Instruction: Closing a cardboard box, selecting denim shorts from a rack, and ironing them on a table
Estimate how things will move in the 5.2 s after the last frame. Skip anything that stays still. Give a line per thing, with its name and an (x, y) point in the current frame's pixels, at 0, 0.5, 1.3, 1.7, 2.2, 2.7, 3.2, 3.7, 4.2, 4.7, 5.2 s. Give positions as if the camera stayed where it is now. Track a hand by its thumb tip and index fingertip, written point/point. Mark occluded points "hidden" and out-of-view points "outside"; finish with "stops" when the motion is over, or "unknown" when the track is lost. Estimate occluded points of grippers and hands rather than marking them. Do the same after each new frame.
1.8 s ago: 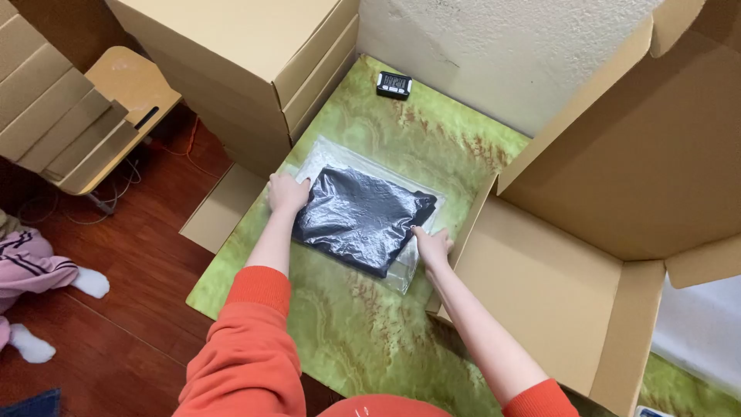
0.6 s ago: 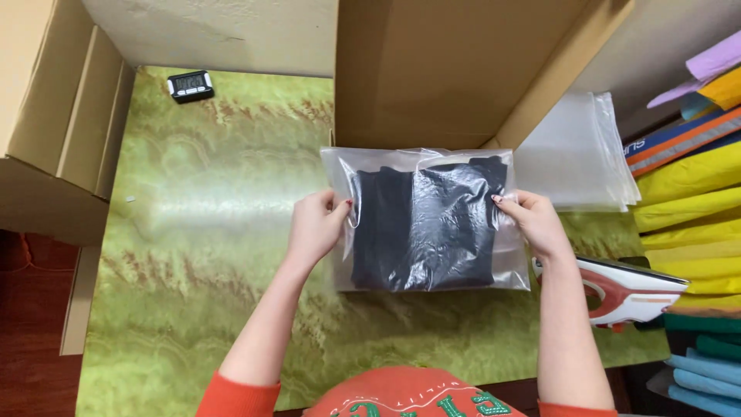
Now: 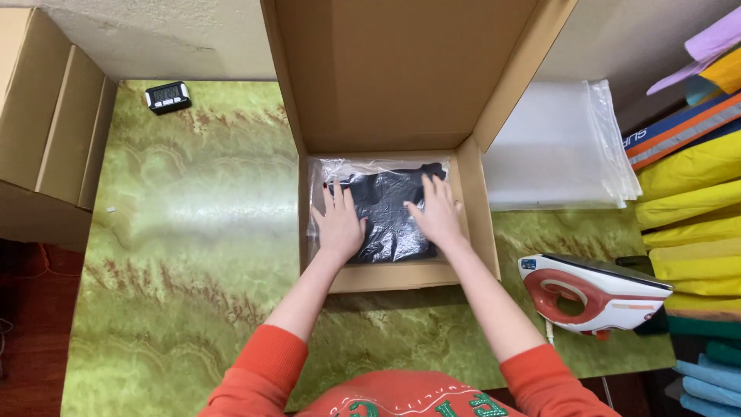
cardboard mailer box: (396, 174) (396, 174) (403, 163) (413, 211) (409, 243) (391, 217) (393, 215) (394, 215) (397, 221) (402, 193) (402, 154)
left hand: (365, 220)/(346, 191) (360, 225)/(336, 208) (276, 80)/(276, 82) (307, 171)/(277, 195) (270, 272)/(268, 222) (281, 318)/(291, 276) (373, 261)/(359, 230) (324, 260)/(301, 231) (305, 260)/(297, 243) (198, 119)/(259, 166) (227, 72)/(257, 113)
right hand: (405, 204)/(422, 175) (421, 223)/(428, 199) (535, 73)/(535, 101) (566, 147)/(598, 100) (576, 263)/(574, 215) (507, 316)/(490, 262) (391, 268)/(401, 235) (453, 246)/(480, 220) (510, 254)/(509, 239) (624, 111)/(594, 168) (580, 61)/(543, 115)

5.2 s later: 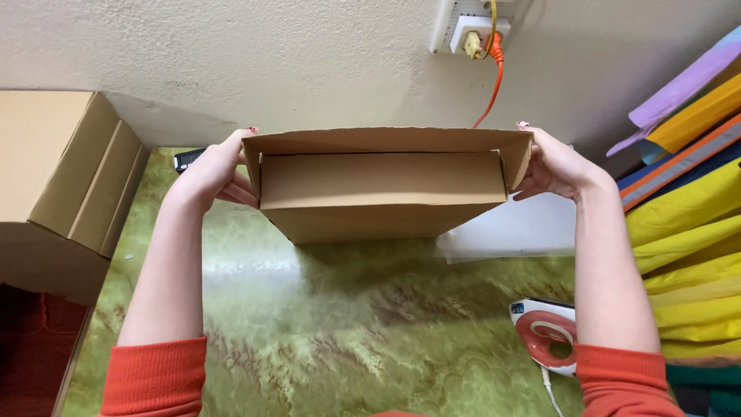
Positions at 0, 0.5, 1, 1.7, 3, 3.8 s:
cardboard mailer box: (382, 191) (383, 183) (381, 181) (372, 180) (370, 249) (359, 251)
left hand: (255, 133)/(273, 164) (255, 109)/(258, 155) (251, 96)/(258, 161) (284, 151)/(258, 147) (294, 291)/(249, 254) (353, 266)/(339, 240)
right hand: (521, 127)/(500, 167) (518, 92)/(504, 128) (505, 93)/(504, 129) (471, 151)/(483, 124) (458, 298)/(507, 245) (365, 263)/(377, 233)

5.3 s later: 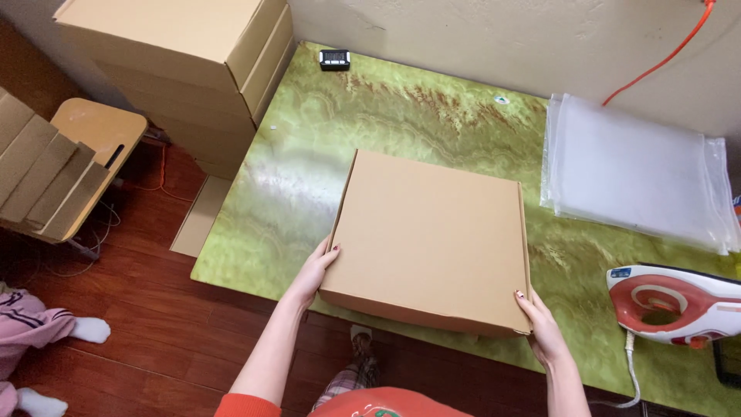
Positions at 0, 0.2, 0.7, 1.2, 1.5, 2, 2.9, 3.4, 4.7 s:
cardboard mailer box: (431, 241) (417, 274) (296, 338) (37, 334) outside (82, 216) (212, 209) (225, 213) (154, 243)
left hand: (338, 249)/(338, 233) (317, 283)/(320, 260) (167, 382)/(188, 347) outside outside outside/(1, 223) (148, 205)/(154, 204) (158, 213)/(168, 232) (212, 241)/(235, 232)
right hand: (517, 296)/(516, 283) (512, 327)/(509, 309) (416, 360)/(415, 330) (148, 345)/(182, 313) (76, 308)/(122, 282) (132, 237)/(161, 228) (247, 240)/(260, 239) (250, 235)/(261, 248) (165, 309)/(191, 306)

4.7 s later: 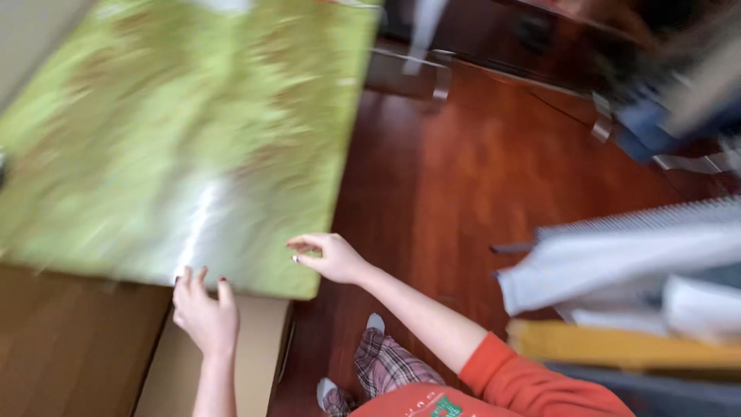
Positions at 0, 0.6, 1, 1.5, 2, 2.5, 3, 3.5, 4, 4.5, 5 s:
blue denim shorts: hidden (709, 187) (709, 187) (709, 187) (709, 187) (709, 187) (709, 220) (727, 231) (686, 292) (683, 294) (683, 285)
left hand: (221, 282)/(205, 270) (427, 217)/(419, 208) (531, 194)/(532, 192) (695, 196)/(707, 191) (697, 200)/(728, 180) (719, 222)/(739, 201) (717, 187)/outside (738, 194)/outside (713, 230)/(692, 218) (690, 219)/(680, 214) (680, 192)/(672, 190)
right hand: (296, 258)/(288, 245) (499, 201)/(500, 190) (600, 198)/(603, 189) (705, 239)/(726, 232) (706, 225)/(726, 216) outside outside outside outside outside/(734, 354) outside

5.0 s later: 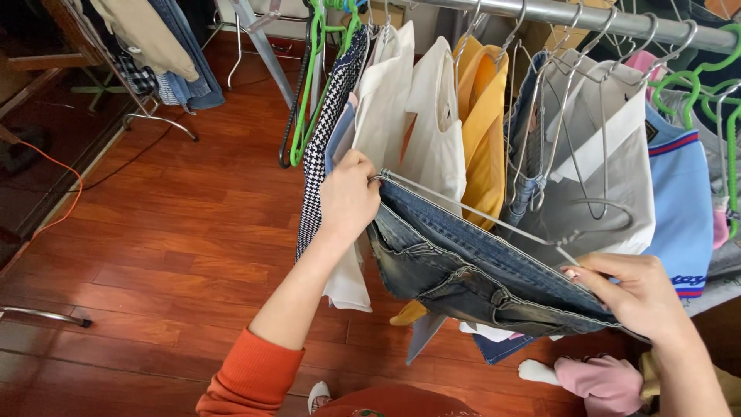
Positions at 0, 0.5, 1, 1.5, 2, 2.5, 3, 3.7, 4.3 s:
blue denim shorts: (480, 272) (458, 270) (376, 276) (374, 251) (342, 261) (241, 281) (96, 383) hidden outside
metal wire hanger: (550, 243) (641, 195) (517, 155) (458, 100) (382, 98) hidden hidden hidden hidden
left hand: (378, 179)/(372, 182) (370, 179)/(368, 188) (360, 183)/(355, 193) (347, 181)/(343, 187) (280, 178)/(271, 189) (107, 239)/(88, 257) outside unknown
right hand: (570, 275)/(570, 280) (631, 225)/(615, 243) (529, 120)/(521, 164) (446, 79)/(447, 94) (388, 156)/(389, 148) (295, 306)/(313, 306) (146, 265)/(155, 259) unknown

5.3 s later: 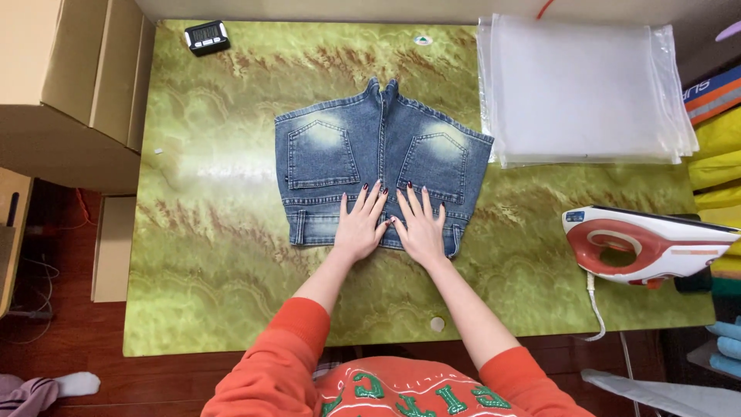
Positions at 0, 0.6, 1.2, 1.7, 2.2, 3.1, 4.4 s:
red and white iron: (643, 246) (643, 246) (640, 244) (581, 251) (376, 251) (356, 223) (474, 254)
left hand: (391, 222)/(386, 193) (391, 222)/(389, 190) (394, 222)/(390, 191) (367, 236)/(359, 207) (303, 221)/(306, 199) (292, 218)/(294, 193) (317, 205)/(311, 177)
right hand: (394, 218)/(398, 192) (479, 234)/(494, 216) (611, 261)/(624, 262) (583, 263)/(590, 270) (348, 250)/(381, 246) (331, 236)/(359, 230) (461, 248)/(493, 256)

